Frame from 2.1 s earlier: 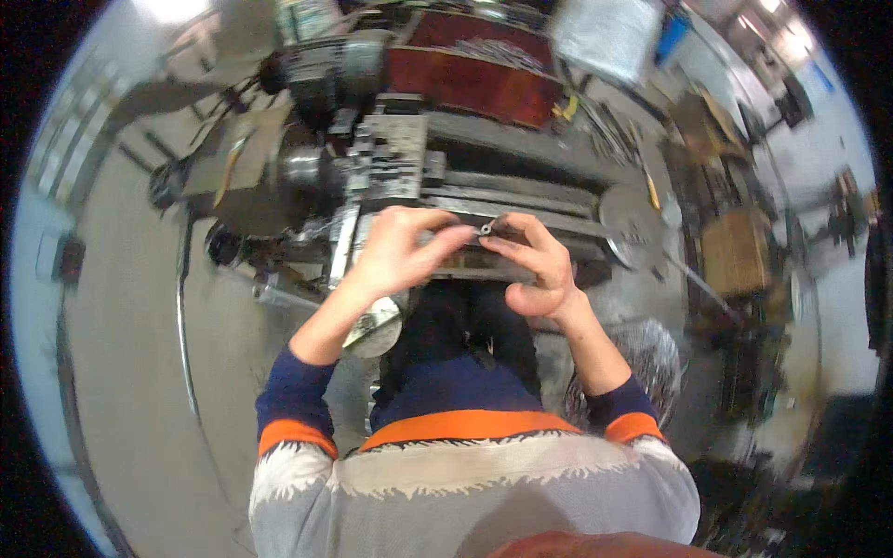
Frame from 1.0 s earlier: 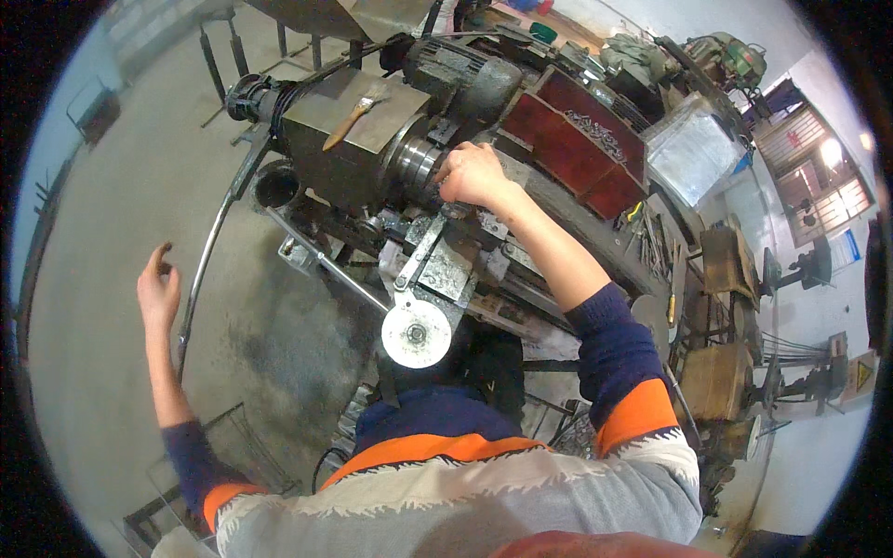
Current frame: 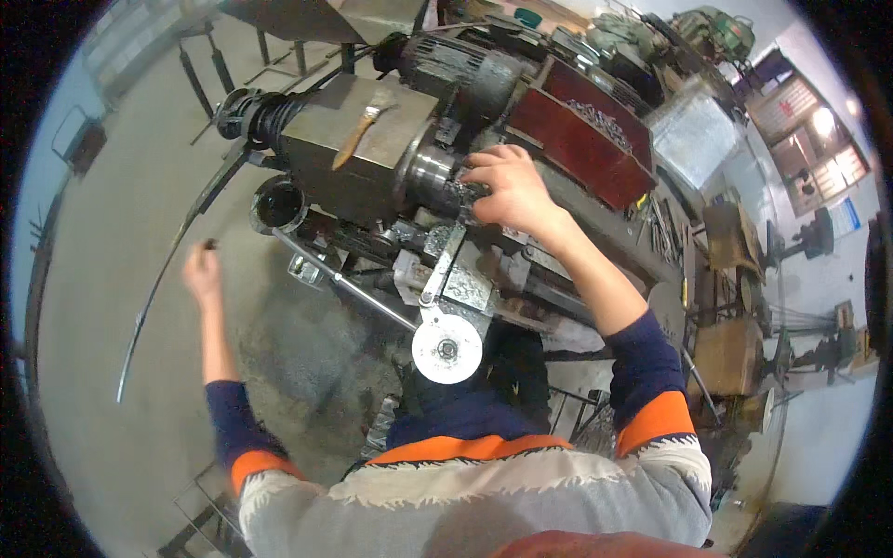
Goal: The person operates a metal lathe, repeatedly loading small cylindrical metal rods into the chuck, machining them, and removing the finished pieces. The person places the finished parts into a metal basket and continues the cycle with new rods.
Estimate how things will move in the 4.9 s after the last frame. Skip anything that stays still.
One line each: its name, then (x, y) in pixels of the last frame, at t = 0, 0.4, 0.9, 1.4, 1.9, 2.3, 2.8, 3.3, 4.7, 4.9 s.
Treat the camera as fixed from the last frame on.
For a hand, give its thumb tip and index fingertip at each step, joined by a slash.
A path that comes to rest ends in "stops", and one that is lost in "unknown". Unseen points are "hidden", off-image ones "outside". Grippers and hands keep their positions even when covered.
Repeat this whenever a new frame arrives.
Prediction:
cross-slide lever with pale disc: (346, 283) (346, 283) (346, 283) (355, 293) (357, 291) (340, 284) (323, 357) (328, 346) (337, 359) (337, 359)
carriage feed lever with grey disc: (699, 381) (699, 381) (696, 389) (665, 410) (663, 410) (676, 404) (667, 408) (661, 407) (699, 390) (699, 390)
lathe carriage with tool holder: (509, 195) (509, 195) (486, 195) (495, 194) (500, 193) (493, 192) (496, 216) (501, 215) (500, 223) (500, 223)
left hand: (206, 250)/(203, 239) (285, 261)/(280, 259) (279, 254)/(272, 240) (304, 226)/(307, 229) (305, 229)/(302, 230) (282, 225)/(276, 228) (243, 345)/(238, 341) (241, 325)/(234, 319) (311, 261)/(304, 262) (299, 272)/(294, 262)
right hand: (486, 203)/(471, 180) (646, 314)/(648, 294) (687, 384)/(693, 379) (658, 427)/(664, 427) (655, 425)/(660, 429) (669, 402)/(674, 403) (663, 412)/(666, 417) (654, 414)/(657, 422) (652, 397)/(657, 391) (667, 369)/(672, 359)

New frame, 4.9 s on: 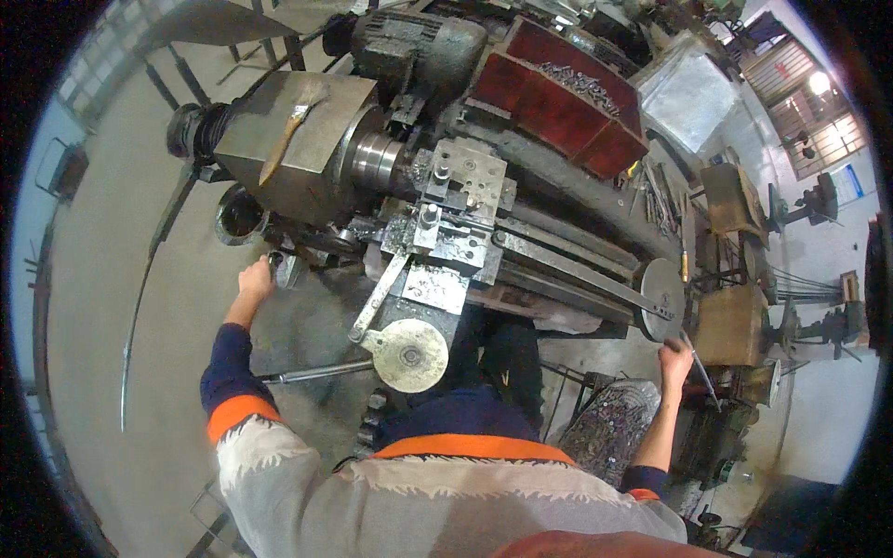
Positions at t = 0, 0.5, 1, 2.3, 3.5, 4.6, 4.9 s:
long steel chuck clamping lever: (148, 265) (142, 281) (187, 327) (170, 349) (174, 323) (145, 276) (145, 276)
left hand: (270, 276)/(264, 266) (142, 285)/(133, 278) (204, 337)/(187, 348) (391, 231)/(390, 227) (178, 352)/(166, 335) (252, 265)/(252, 262) (222, 327)/(215, 315)
right hand: (665, 348)/(669, 336) (455, 168)/(441, 148) (405, 173)/(408, 161) (425, 265)/(406, 243) (417, 177)/(416, 169) (646, 283)/(642, 264) (683, 346)/(692, 334)

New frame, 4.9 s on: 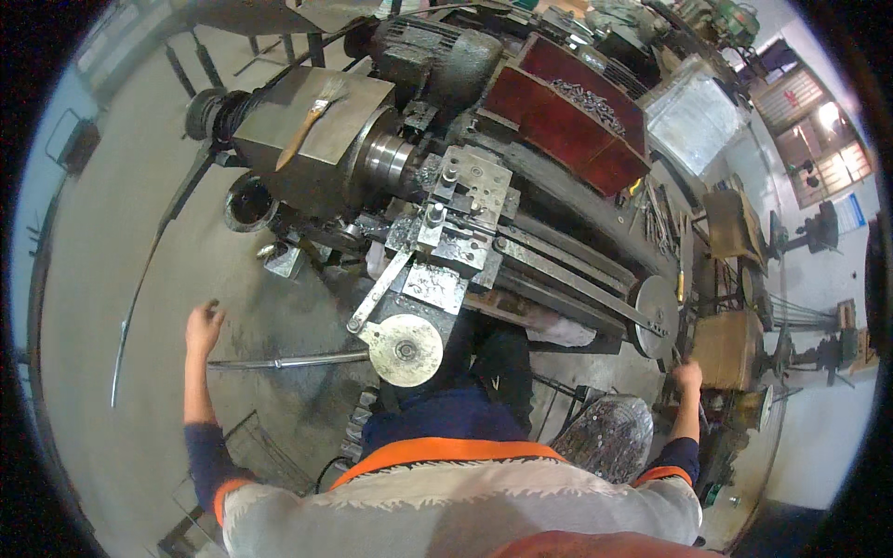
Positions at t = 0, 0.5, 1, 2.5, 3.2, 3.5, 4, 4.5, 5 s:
long steel chuck clamping lever: (154, 248) (154, 248) (154, 248) (154, 248) (154, 248) (154, 248) (154, 248) (181, 279) (194, 280)
cross-slide lever with pale disc: (290, 361) (296, 354) (297, 346) (333, 292) (337, 306) stops
carriage feed lever with grey disc: (689, 384) (660, 398) (655, 399) (680, 394) (696, 393) stops
lathe carriage with tool holder: (466, 206) (461, 203) (461, 201) (468, 181) (475, 182) stops
left hand: (223, 311)/(218, 299) (210, 319)/(211, 317) (209, 305)/(209, 300) (256, 220)/(260, 225) (276, 255)/(265, 255) (291, 255)/(281, 257) (222, 249)/(217, 235) (191, 305)/(173, 315) (348, 285)/(348, 263)
right hand: (677, 365)/(687, 354) (654, 405)/(659, 404) (644, 406)/(653, 404) (668, 387)/(677, 388) (636, 396)/(648, 385) (649, 370)/(653, 362) (504, 205)/(497, 174) (413, 189)/(415, 173) (496, 331)/(475, 285)

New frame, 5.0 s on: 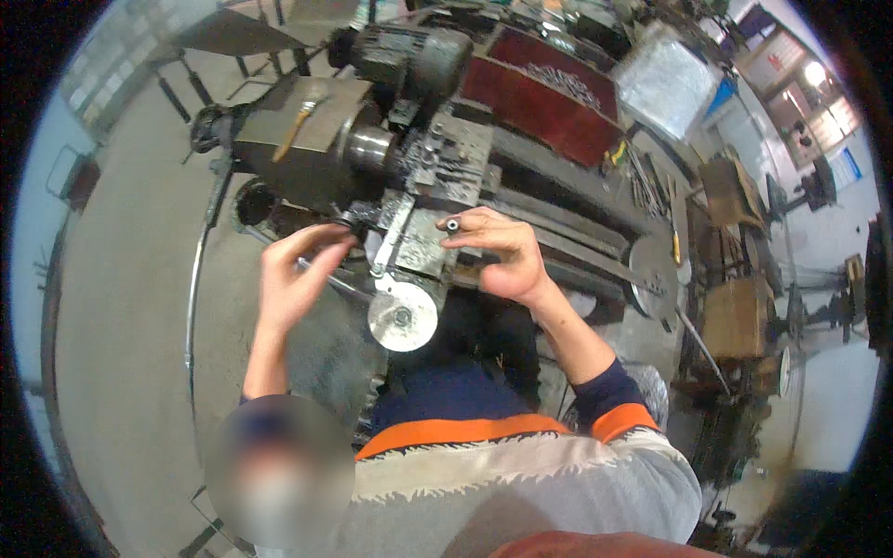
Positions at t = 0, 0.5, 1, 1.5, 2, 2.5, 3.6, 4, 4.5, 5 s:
small hollow metal rod: (452, 225) (500, 257) (500, 259) (499, 259) (501, 264) (495, 268) (413, 205) hidden hidden hidden
long steel chuck clamping lever: (197, 279) (197, 279) (197, 279) (197, 279) (197, 279) (197, 279) (197, 279) (188, 299) (148, 285) (163, 259)
left hand: (335, 253)/(335, 236) (496, 262)/(505, 251) (490, 265)/(499, 254) (490, 265)/(497, 254) (492, 272)/(501, 258) (489, 276)/(500, 260) (333, 249)/(335, 206) (190, 341)/(176, 322) (140, 314)/(138, 312) (254, 269)/(248, 264)
right hand: (472, 279)/(449, 241) (520, 309)/(493, 275) (524, 310)/(493, 276) (524, 311)/(494, 280) (516, 310)/(495, 277) (509, 306)/(490, 284) (445, 220)/(426, 210) (404, 169)/(396, 162) (408, 166)/(403, 159) (491, 180)/(479, 154)

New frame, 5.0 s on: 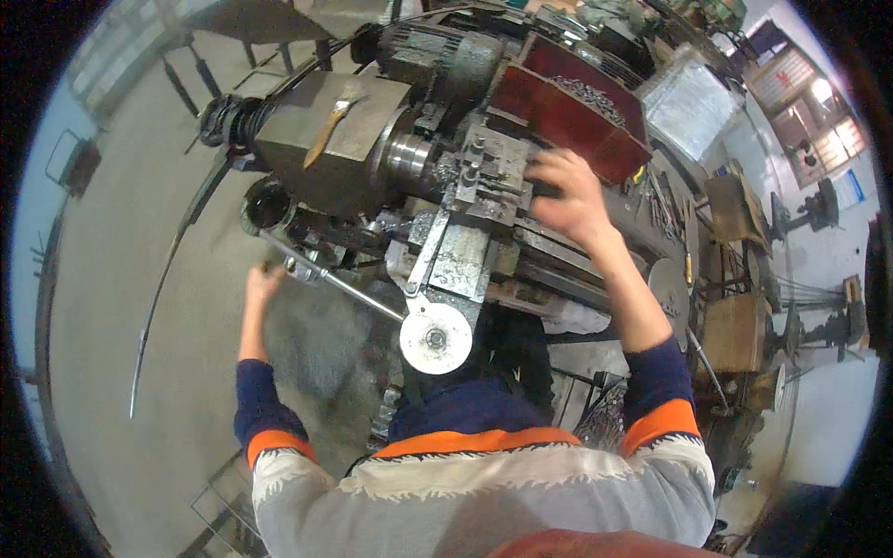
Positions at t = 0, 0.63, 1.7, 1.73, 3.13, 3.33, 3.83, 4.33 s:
long steel chuck clamping lever: (173, 254) (173, 254) (173, 254) (173, 254) (173, 254) (173, 254) (204, 286) (215, 273)
carriage feed lever with grey disc: (706, 365) (706, 368) (675, 384) (676, 382) (711, 366) stops
left hand: (270, 266)/(263, 261) (267, 255)/(262, 253) (287, 230)/(286, 230) (286, 231)/(285, 232) (295, 265)/(287, 263) (262, 247)/(258, 239) (216, 299)/(195, 305) (409, 246)/(401, 244)
right hand: (541, 204)/(530, 176) (693, 360)/(700, 353) (671, 394)/(673, 398) (672, 391)/(675, 396) (668, 290)/(672, 271) (583, 210)/(579, 181) (442, 182)/(443, 170) (496, 272)/(494, 256)

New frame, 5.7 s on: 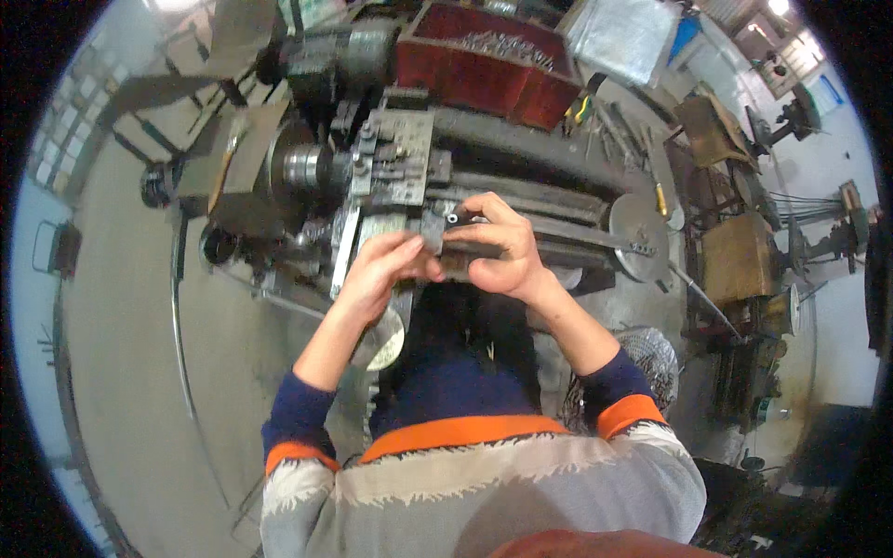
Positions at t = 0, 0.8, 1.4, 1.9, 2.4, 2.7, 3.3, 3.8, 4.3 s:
small hollow metal rod: (452, 219) (566, 307) hidden hidden hidden hidden hidden hidden hidden
small hollow metal rod: hidden hidden hidden hidden hidden (646, 308) (396, 219) (371, 223) (349, 227)
left hand: (416, 239)/(431, 248) (293, 259)/(282, 251) (290, 259)/(280, 250) (287, 260)/(276, 251) (297, 258)/(282, 251) (295, 233)/(287, 215) (396, 224)/(388, 229) (368, 216)/(359, 232) (270, 248)/(266, 241)
right hand: (476, 257)/(456, 228) (564, 332)/(568, 311) (641, 364)/(647, 363) (642, 355)/(647, 356) (643, 347)/(649, 347) (619, 325)/(637, 305) (408, 296)/(402, 262) (378, 277)/(387, 262) (372, 242)/(357, 227)

